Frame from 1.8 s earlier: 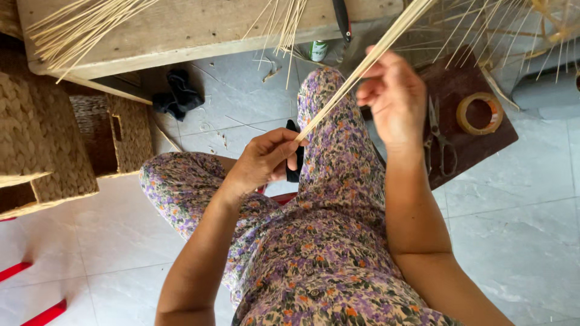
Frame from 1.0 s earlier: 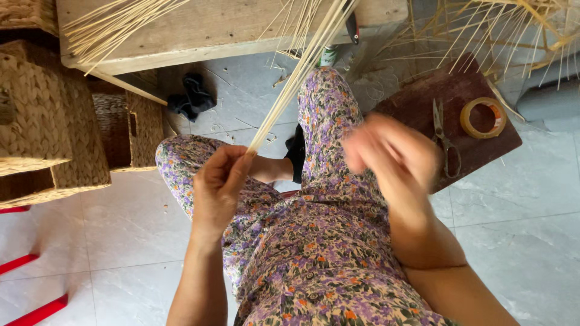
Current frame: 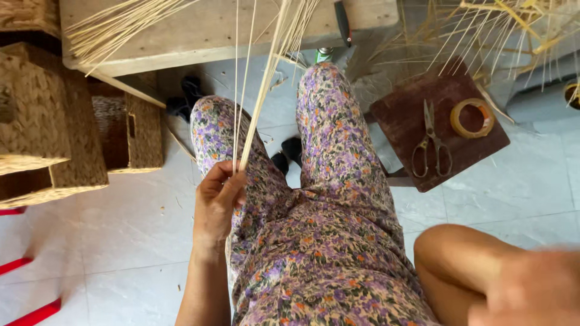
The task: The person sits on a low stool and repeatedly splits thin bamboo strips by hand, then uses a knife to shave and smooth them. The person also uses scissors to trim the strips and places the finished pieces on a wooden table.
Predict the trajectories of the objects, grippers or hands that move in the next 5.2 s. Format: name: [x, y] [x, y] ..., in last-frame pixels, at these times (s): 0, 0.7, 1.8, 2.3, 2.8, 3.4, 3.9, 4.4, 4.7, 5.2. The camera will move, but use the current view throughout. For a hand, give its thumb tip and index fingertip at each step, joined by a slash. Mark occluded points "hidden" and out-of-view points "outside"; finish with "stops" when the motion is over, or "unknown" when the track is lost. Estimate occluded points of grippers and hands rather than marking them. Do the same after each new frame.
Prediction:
bundle of thin bamboo strips: [263, 89] [308, 111] [272, 132] [274, 137] [276, 129] [290, 141] [287, 143] [283, 144] [274, 138] [276, 143]
knife with black and red handle: [340, 11] [340, 11] [340, 11] [340, 11] [340, 11] [363, 46] [420, 76] [290, 157] [268, 167] [298, 145]
left hand: [240, 173]/[242, 168] [272, 177]/[274, 178] [253, 182]/[260, 182] [253, 188]/[258, 189] [251, 188]/[257, 185] [262, 187]/[265, 184] [264, 187]/[265, 181] [261, 185]/[262, 181] [254, 182]/[257, 176] [255, 182]/[258, 181]
right hand: [534, 281]/[513, 274] [300, 136]/[295, 139] [293, 158]/[293, 165] [332, 160]/[323, 155] [380, 62]/[376, 59] [368, 28]/[366, 32] [421, 111]/[430, 87] [317, 156]/[318, 156] [311, 168]/[301, 159] [315, 157]/[315, 152]

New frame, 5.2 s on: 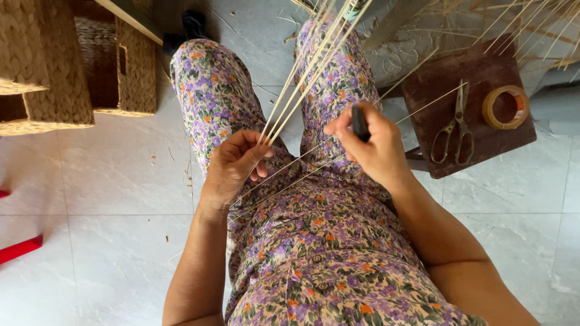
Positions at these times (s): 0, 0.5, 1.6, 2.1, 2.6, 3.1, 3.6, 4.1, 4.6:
bundle of thin bamboo strips: [292, 104] [307, 111] [288, 103] [283, 104] [264, 102] [256, 108] [294, 113] [295, 105] [307, 139]
knife with black and red handle: [357, 110] [350, 76] [341, 86] [361, 87] [340, 105] [331, 117] [354, 84] [439, 63] [474, 21]
left hand: [263, 146]/[266, 145] [275, 150]/[277, 149] [267, 137]/[268, 136] [264, 140]/[266, 137] [254, 139]/[255, 135] [249, 138]/[249, 134] [276, 146]/[277, 145] [271, 140]/[274, 138] [285, 158]/[272, 128]
right hand: [337, 126]/[338, 121] [325, 99]/[322, 100] [317, 104]/[316, 108] [336, 98]/[334, 102] [322, 118]/[324, 122] [320, 133]/[314, 137] [331, 92]/[326, 90] [414, 60]/[411, 57] [455, 8]/[447, 11]

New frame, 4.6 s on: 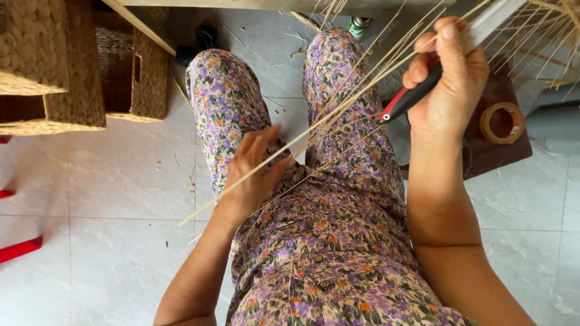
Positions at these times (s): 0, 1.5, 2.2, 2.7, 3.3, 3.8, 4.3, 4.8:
bundle of thin bamboo strips: [322, 122] [322, 122] [322, 122] [323, 129] [314, 121] [321, 122] [331, 125] [334, 131]
knife with black and red handle: [467, 41] [478, 44] [432, 83] [433, 93] [372, 91] [372, 91] [380, 89] [433, 75]
left hand: [290, 162]/[279, 133] [107, 151]/[112, 131] [241, 218]/[251, 208] [315, 131]/[311, 134] [302, 129]/[305, 129] [304, 132]/[308, 133] [304, 132]/[302, 119] [292, 163]/[298, 163]
right hand: [450, 29]/[443, 31] [460, 42]/[443, 48] [416, 86]/[414, 80] [413, 94]/[405, 92] [356, 93]/[349, 83] [350, 91]/[345, 92] [359, 88]/[356, 89] [411, 70]/[407, 74]

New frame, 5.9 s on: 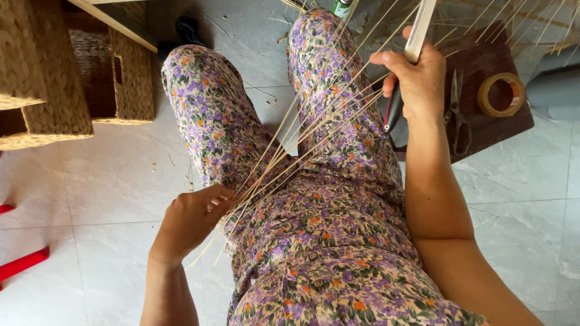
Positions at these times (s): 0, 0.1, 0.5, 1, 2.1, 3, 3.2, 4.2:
bundle of thin bamboo strips: [306, 136] [306, 136] [306, 136] [320, 133] [315, 124] [315, 124] [313, 123] [306, 100]
knife with black and red handle: [413, 50] [410, 49] [386, 50] [436, 35] [574, 72] [476, 38] [498, 46] [436, 95]
left hand: [230, 200]/[232, 196] [229, 201]/[229, 196] [276, 147]/[268, 129] [297, 144]/[304, 153] [288, 148]/[278, 132] [254, 164]/[252, 163] [276, 157]/[271, 153] [267, 154]/[276, 145]
right hand: [386, 53]/[401, 30] [383, 52]/[398, 30] [362, 54]/[362, 57] [410, 32]/[407, 36] outside [453, 34]/[450, 19] [477, 40]/[477, 23] [429, 108]/[445, 86]

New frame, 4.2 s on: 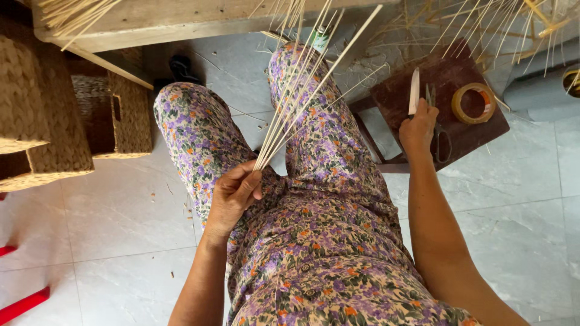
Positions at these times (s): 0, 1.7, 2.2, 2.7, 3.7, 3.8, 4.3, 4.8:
bundle of thin bamboo strips: [285, 122] hidden outside outside outside outside outside [285, 6]
left hand: [256, 174]/[265, 165] [221, 71]/[226, 60] [230, 78]/[234, 68] [235, 78]/[240, 70] outside outside outside outside

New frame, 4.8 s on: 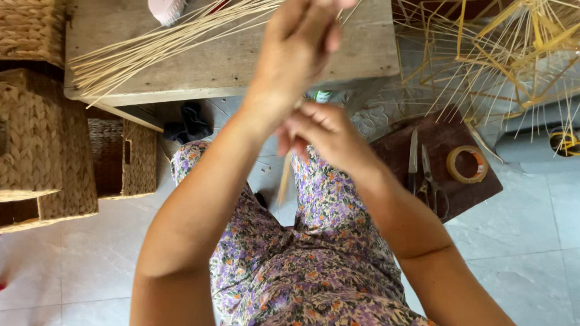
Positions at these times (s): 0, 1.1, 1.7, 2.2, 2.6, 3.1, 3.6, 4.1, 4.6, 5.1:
bundle of thin bamboo strips: [304, 100] [291, 114] [289, 85] [346, 84] [380, 117] [392, 157] [399, 156] [381, 144] [406, 170] [410, 178]
left hand: [322, 10]/[335, 23] [283, 141]/[294, 142] [261, 151]/[267, 155] [251, 138]/[259, 141] [246, 154]/[248, 152] [260, 164]/[258, 171] [260, 161]/[259, 171] [260, 167]/[258, 167] [264, 163]/[265, 162] [266, 167]/[265, 165]
right hand: [292, 119]/[281, 129] [289, 123]/[269, 112] [271, 128]/[262, 131] [341, 86]/[326, 84] [400, 102]/[389, 112] [458, 119]/[444, 127] [442, 123]/[444, 127] [443, 103]/[427, 120] [476, 124]/[459, 143] [469, 131]/[458, 148]

